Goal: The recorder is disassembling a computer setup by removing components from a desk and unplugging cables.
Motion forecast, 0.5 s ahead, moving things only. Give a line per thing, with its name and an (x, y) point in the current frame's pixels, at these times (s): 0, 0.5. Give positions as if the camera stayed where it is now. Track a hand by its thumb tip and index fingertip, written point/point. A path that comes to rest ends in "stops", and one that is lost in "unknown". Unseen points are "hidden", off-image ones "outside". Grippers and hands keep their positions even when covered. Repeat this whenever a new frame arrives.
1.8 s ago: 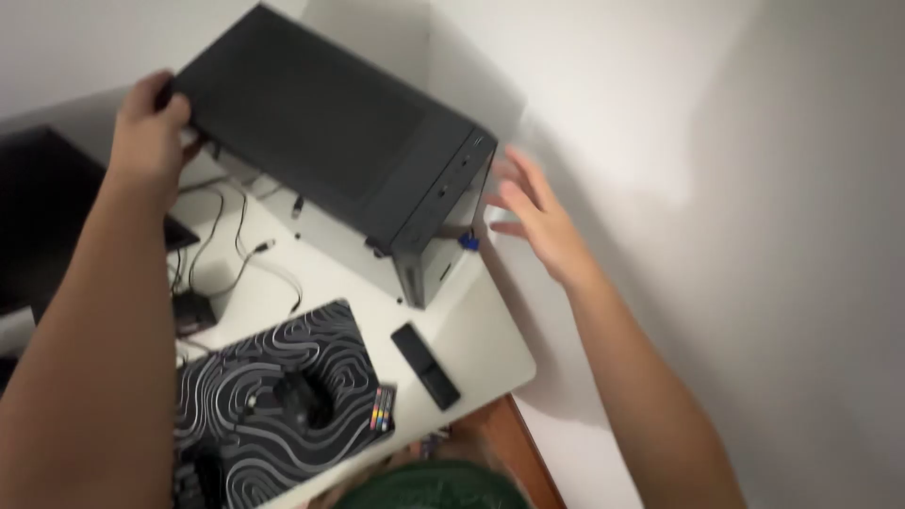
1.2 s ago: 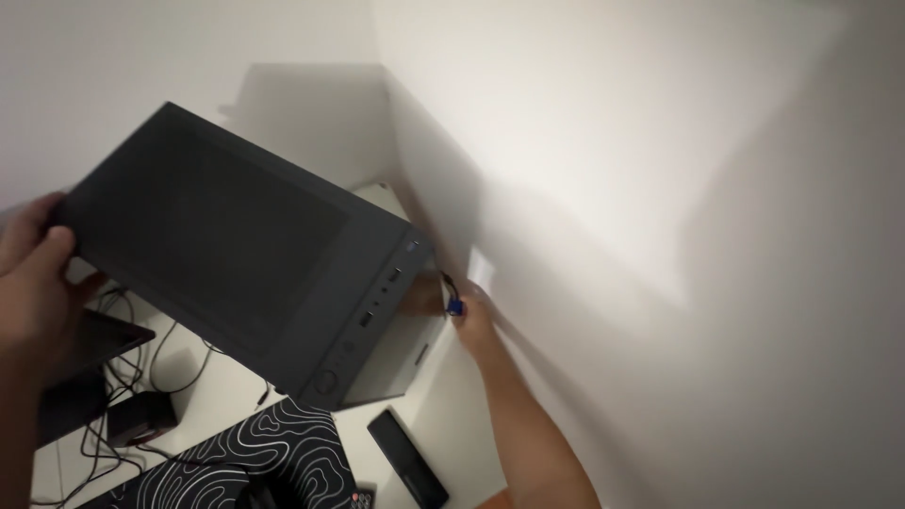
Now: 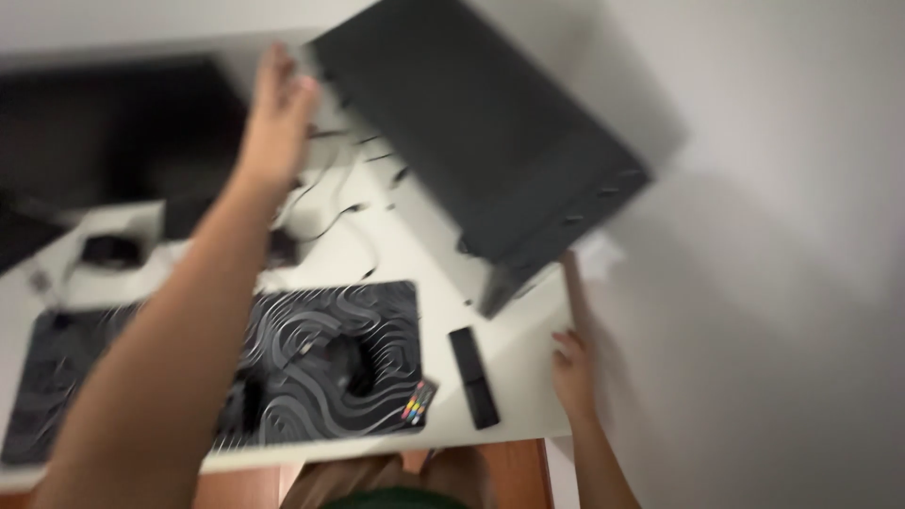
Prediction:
left hand: (302, 86)/(267, 49) outside
right hand: (557, 354)/(553, 338) (460, 395)/(469, 359)

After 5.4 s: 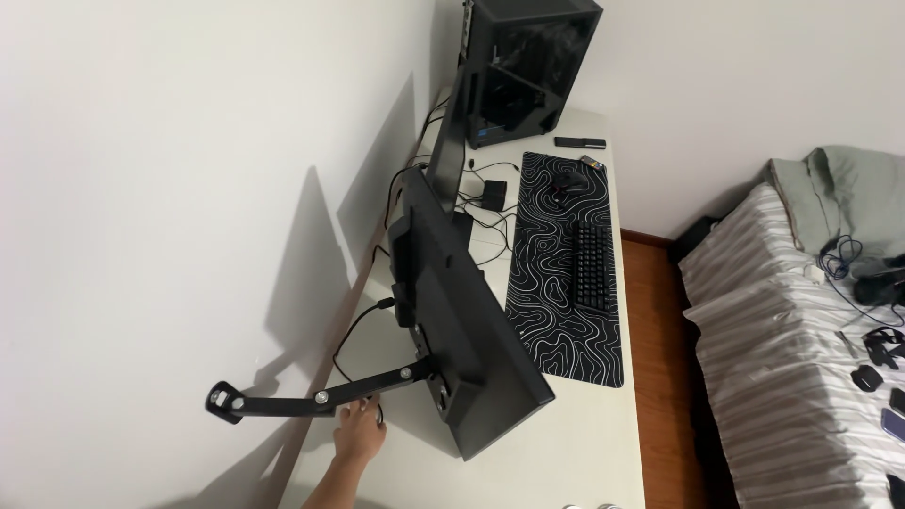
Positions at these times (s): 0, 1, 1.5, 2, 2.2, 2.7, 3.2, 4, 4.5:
black monitor power cable: (339, 353) (337, 357) (351, 330) hidden hidden hidden hidden hidden hidden
left hand: (383, 426)/(375, 394) (334, 421)/(321, 409) (337, 447)/(311, 423) (593, 480)/(580, 460) (640, 476)/(623, 451) (615, 437)/(591, 424) (614, 272)/(606, 272) (598, 293)/(587, 298) (597, 289)/(590, 302)

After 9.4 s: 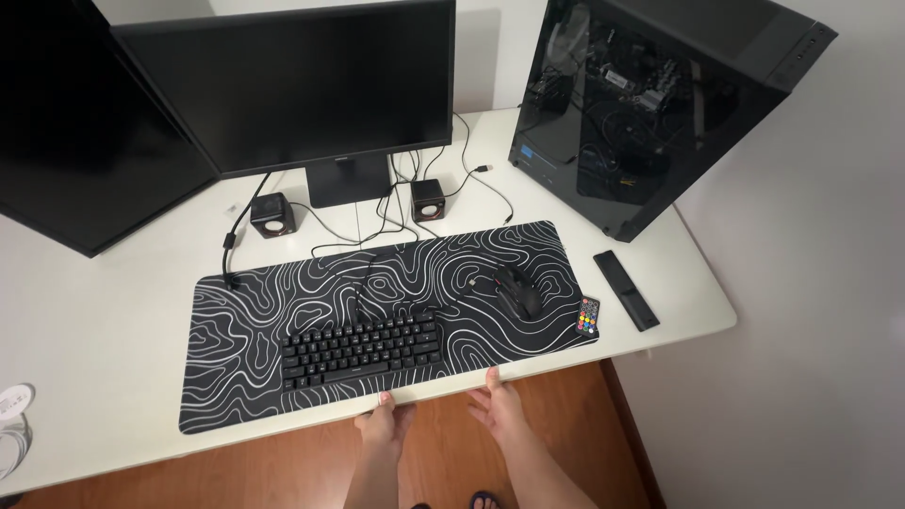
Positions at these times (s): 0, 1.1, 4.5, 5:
white desk: (356, 254) (354, 251) (320, 252) (320, 252)

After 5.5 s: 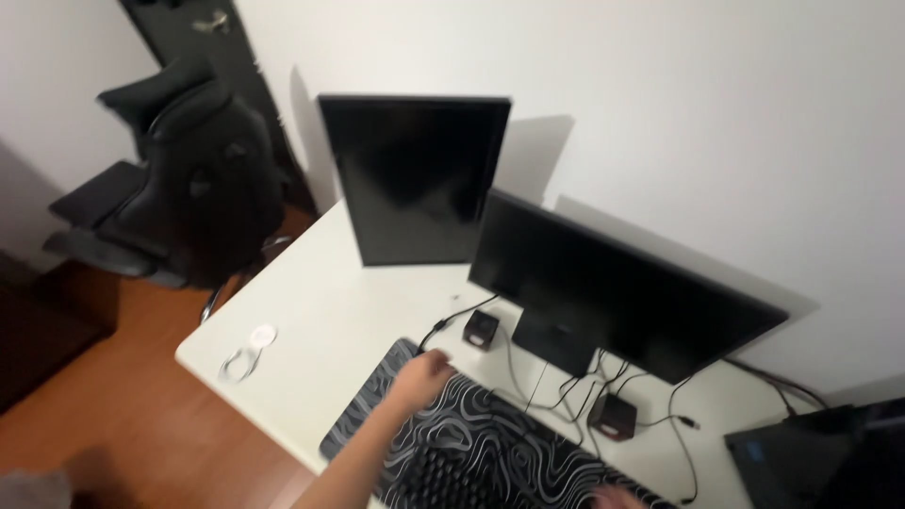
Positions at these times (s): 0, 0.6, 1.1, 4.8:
left hand: (450, 375)/(449, 362) (357, 363)/(364, 354) (356, 350)/(366, 342) unknown
right hand: (595, 472)/(586, 467) (409, 359)/(418, 348) (429, 324)/(441, 319) unknown

